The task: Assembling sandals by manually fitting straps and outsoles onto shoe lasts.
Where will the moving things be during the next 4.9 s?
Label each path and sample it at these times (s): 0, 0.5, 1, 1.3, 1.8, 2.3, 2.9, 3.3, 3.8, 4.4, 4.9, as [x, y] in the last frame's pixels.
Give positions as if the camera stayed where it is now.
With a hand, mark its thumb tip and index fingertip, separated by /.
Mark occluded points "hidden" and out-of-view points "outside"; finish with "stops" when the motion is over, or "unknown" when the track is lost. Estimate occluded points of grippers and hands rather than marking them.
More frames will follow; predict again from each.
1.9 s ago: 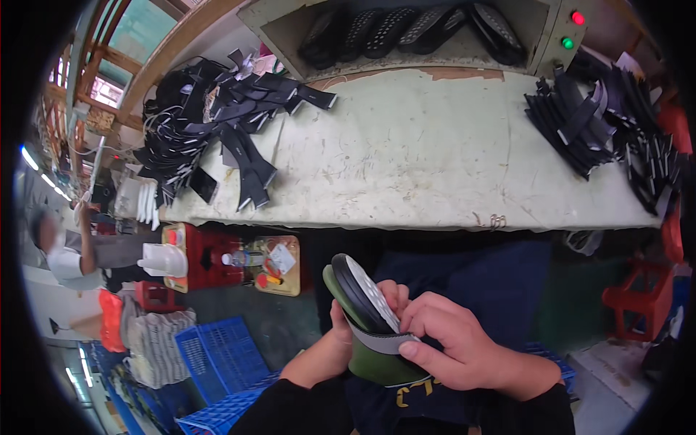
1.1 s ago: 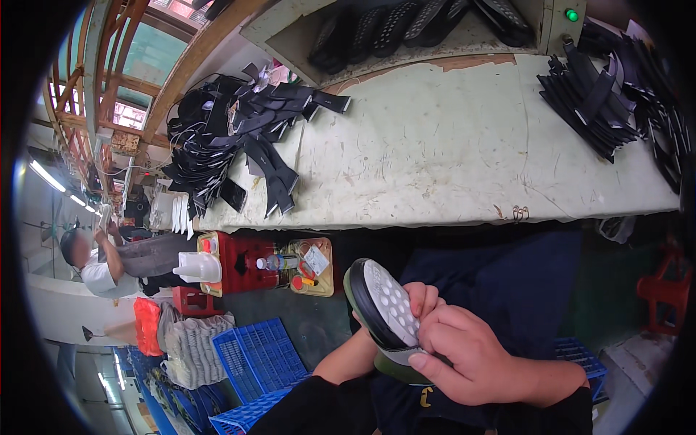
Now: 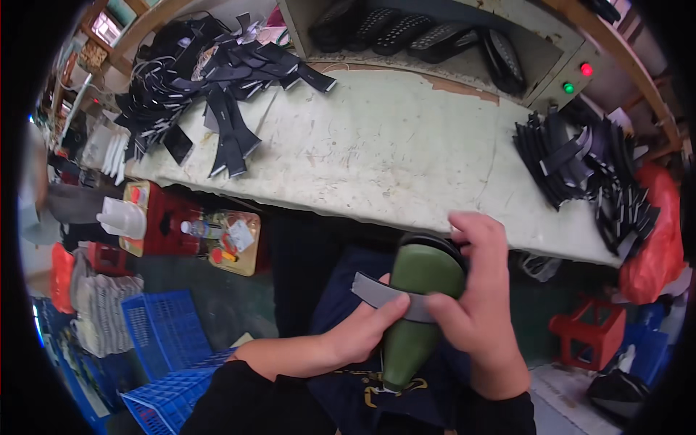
green shoe last: [419, 313] [432, 329] [434, 334] [420, 362] [401, 364] [400, 370] [424, 376] [384, 289] [334, 269] [394, 289] [353, 299]
black sole with white dotted underside: [435, 241] [450, 247] [460, 263] [435, 300] [420, 321] [417, 331] [426, 340] [385, 208] [341, 214] [423, 234] [373, 289]
plain gray strap with black backing: [405, 301] [425, 296] [444, 303] [444, 331] [429, 343] [429, 352] [449, 353] [383, 248] [331, 240] [400, 270] [357, 267]
gray and black strap with buckle: [244, 135] [244, 135] [244, 135] [244, 135] [244, 135] [244, 135] [244, 135] [244, 135] [265, 88] [342, 317] [353, 329]
left hand: [402, 292]/[424, 286] [441, 304]/[452, 302] [427, 308]/[414, 310] [433, 339]/[405, 337] [416, 343]/[392, 333] [421, 346]/[396, 340] [459, 337]/[460, 303] [369, 265]/[412, 267] [305, 266]/[345, 261] [358, 328]/[401, 285] [332, 305]/[382, 269]
right hand: [417, 297]/[459, 232] [433, 251]/[449, 230] [449, 258]/[464, 256] [455, 292]/[459, 276] [443, 328]/[446, 307] [445, 337]/[451, 314] [447, 338]/[451, 313] [354, 208]/[372, 184] [287, 83]/[297, 86] [415, 326]/[413, 323] [399, 337]/[398, 342]

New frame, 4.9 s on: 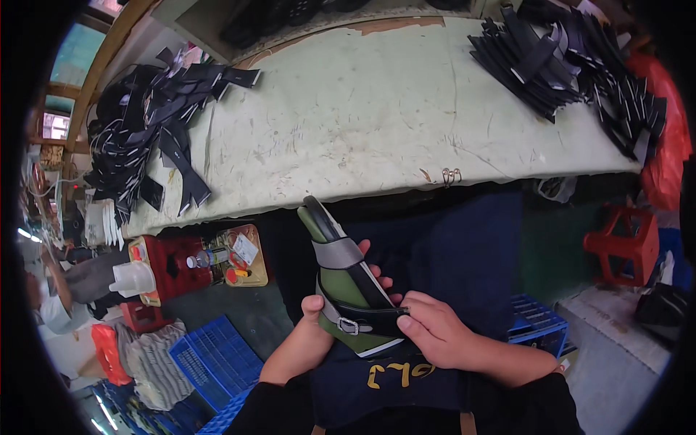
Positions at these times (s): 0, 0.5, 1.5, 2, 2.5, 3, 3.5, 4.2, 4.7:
green shoe last: [343, 288] [337, 313] [336, 316] [335, 317] [335, 325] [340, 330] [337, 330] [419, 279] [422, 304]
black sole with white dotted underside: [361, 272] [345, 275] [338, 292] [347, 279] [342, 284] [349, 290] [343, 281] [416, 199] [405, 272]
plain gray strap with black backing: [337, 253] [327, 284] [331, 330] [323, 281] [320, 294] [321, 296] [339, 305] [417, 241] [430, 245]
gray and black strap with buckle: [348, 322] [353, 336] [359, 357] [361, 340] [358, 347] [359, 346] [359, 350] [387, 309] [451, 332]
left hand: [318, 302]/[368, 246] [308, 316]/[367, 248] [344, 289]/[381, 275] [287, 313]/[371, 266] [286, 323]/[366, 276] [303, 316]/[367, 270] [363, 286]/[370, 259] [412, 309]/[392, 242] [389, 270]/[424, 243]
right hand: [399, 320]/[402, 324] [398, 333]/[408, 337] [394, 345]/[395, 346] [409, 343]/[408, 338] [399, 348]/[415, 339] [402, 297]/[401, 251] [375, 323]/[353, 258] [411, 263]/[457, 162] [410, 224]/[411, 176]

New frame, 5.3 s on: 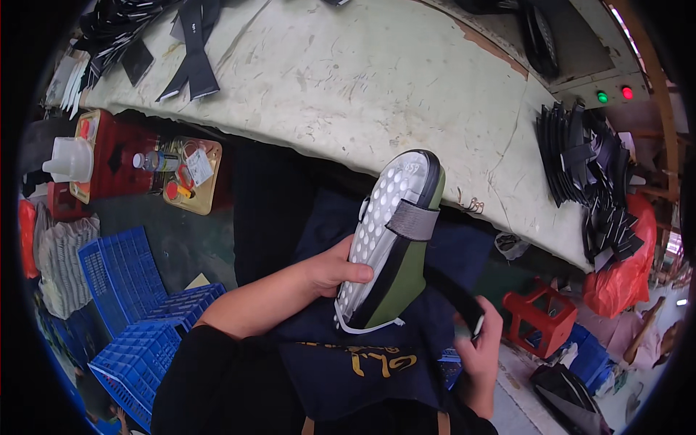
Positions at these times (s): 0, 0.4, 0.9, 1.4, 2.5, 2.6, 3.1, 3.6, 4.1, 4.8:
green shoe last: [405, 277] [402, 282] [407, 287] hidden [393, 295] [394, 293] hidden hidden hidden hidden
black sole with white dotted underside: [386, 239] [378, 245] [384, 252] [382, 267] [362, 266] [364, 266] [382, 279] [377, 282] [363, 261] [355, 262]
plain gray strap with black backing: [413, 221] [412, 233] [421, 235] [423, 262] [387, 260] [391, 258] [416, 273] [416, 271] [400, 244] [384, 218]
gray and black strap with buckle: [451, 291] [450, 288] [412, 306] [388, 347] [440, 304] [437, 302] [399, 337] [386, 335] [379, 326] [370, 313]
left hand: [369, 277]/[402, 243] [364, 293]/[398, 246] [384, 300]/[401, 247] [376, 320]/[372, 254] [350, 313]/[390, 252] [355, 307]/[388, 254] [387, 319]/[402, 244] [388, 314]/[396, 251] [385, 298]/[381, 247] [375, 267]/[377, 240]
right hand: [460, 330]/[462, 309] [479, 296]/[486, 306] [401, 328]/[422, 331] [383, 356]/[406, 359] [472, 325]/[485, 312] [460, 335]/[477, 325] [393, 363]/[421, 365] [366, 361]/[383, 368] [361, 341]/[374, 347] [368, 340]/[387, 341]

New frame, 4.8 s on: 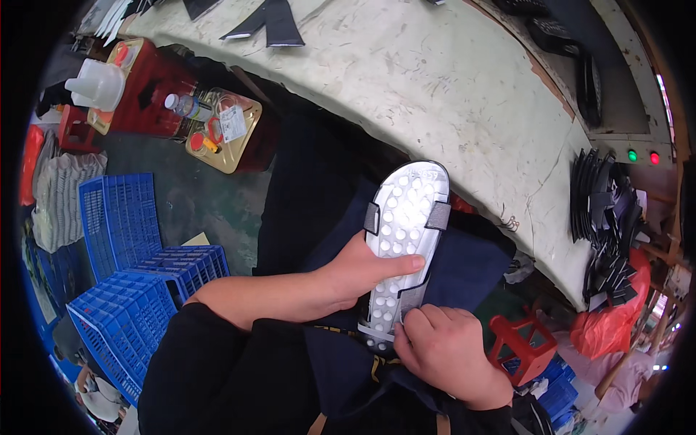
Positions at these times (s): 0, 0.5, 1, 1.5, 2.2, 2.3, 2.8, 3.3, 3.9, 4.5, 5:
green shoe last: hidden hidden hidden [394, 212] [372, 204] [394, 197] [521, 165] stops
black sole with white dotted underside: [402, 252] [398, 249] [392, 242] [359, 121] [238, 108] [233, 128] [444, 187] [468, 376] hidden hidden hidden
plain gray strap with black backing: [439, 215] [430, 219] [428, 214] [396, 176] [362, 178] [400, 187] [429, 124] [496, 368] hidden hidden hidden
gray and black strap with buckle: [408, 304] [405, 293] [403, 307] [419, 247] [431, 253] [474, 248] [434, 261] [460, 382] hidden hidden hidden
black sole with white dotted underside: [552, 29] [552, 29] [552, 29] [552, 29] [552, 29] [552, 29] [552, 29] [552, 29] [552, 29] [558, 30] [595, 101]
black sole with white dotted underside: [555, 45] [555, 45] [555, 45] [555, 45] [555, 45] [555, 45] [555, 45] [555, 45] [555, 45] [553, 53] [568, 112]
left hand: [425, 261]/[425, 235] [417, 261]/[417, 238] [412, 264]/[414, 225] [410, 236]/[414, 179] [325, 292]/[406, 117] [401, 332]/[444, 105] [377, 228]/[463, 95] [471, 319]/[484, 275] [391, 217]/[404, 209] [396, 223]/[402, 212] [446, 214]/[455, 177]
right hand: [399, 332]/[420, 335] [378, 324]/[395, 334] [436, 307]/[485, 252] [400, 296]/[485, 252] [412, 288]/[478, 237] [429, 256]/[492, 211] [503, 236]/[550, 220] [454, 379]/[451, 372] [498, 344]/[500, 340] [555, 43]/[561, 28] [597, 133]/[609, 120]

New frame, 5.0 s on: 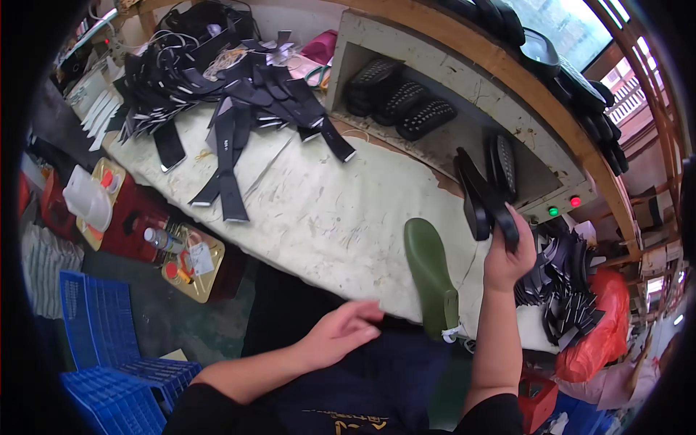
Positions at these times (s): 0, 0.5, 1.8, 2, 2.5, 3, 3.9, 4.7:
green shoe last: [433, 277] [433, 277] [433, 277] [433, 277] [433, 277] [433, 277] [431, 271] [317, 325]
black sole with white dotted underside: [489, 199] [432, 267] [489, 291] [404, 307] [369, 363] [341, 366] [327, 306] [332, 282]
black sole with white dotted underside: [474, 212] [384, 289] [461, 145] stops
plain gray strap with black backing: hidden hidden hidden [481, 237] [475, 365] [439, 380] [484, 282] [484, 282]
left hand: [370, 334]/[376, 304] [395, 311]/[396, 289] [442, 302]/[437, 254] [428, 360]/[442, 299] [359, 412]/[396, 377] [339, 364]/[354, 378] [329, 324]/[328, 310] [286, 316]/[328, 306]
right hand: [497, 225]/[506, 209] [445, 303]/[451, 291] [478, 352]/[466, 343] [431, 369]/[417, 361] [431, 369]/[425, 364] [403, 372]/[394, 368] [442, 293]/[457, 277] [345, 395]/[356, 370]

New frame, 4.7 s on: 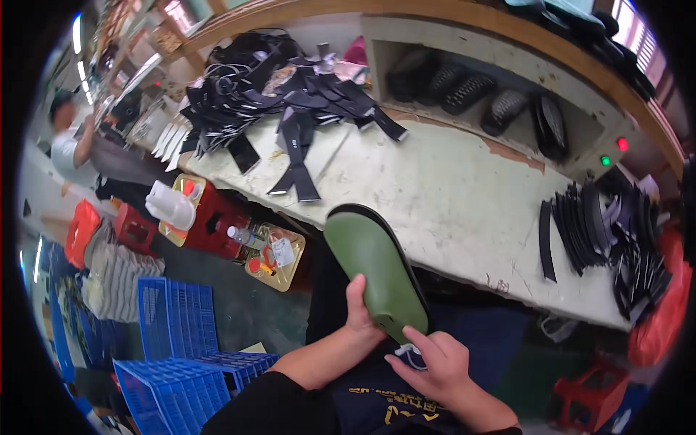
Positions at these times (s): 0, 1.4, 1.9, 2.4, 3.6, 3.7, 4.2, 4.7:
green shoe last: [377, 277] [351, 359] [388, 323] [413, 326] [420, 343] [421, 343] [395, 342] [379, 343]
black sole with white dotted underside: [394, 241] [374, 325] [406, 268] [426, 265] [438, 284] [439, 289] [432, 286] [404, 296]
plain gray strap with black backing: [546, 239] [546, 239] [546, 239] [496, 246] [412, 308] [413, 327] [403, 322] [394, 329]
left hand: [353, 276]/[393, 268] [325, 347]/[392, 347] [357, 329]/[404, 325] [405, 324]/[427, 312] [416, 333]/[428, 304] [406, 338]/[421, 300] [395, 311]/[425, 306] [378, 321]/[410, 309]
right hand: [403, 356]/[414, 324] [418, 363]/[434, 362] [555, 289]/[562, 274] [548, 309]/[542, 299] [446, 324]/[454, 325] [448, 335]/[454, 333] [436, 341]/[436, 338] [404, 358]/[414, 354]

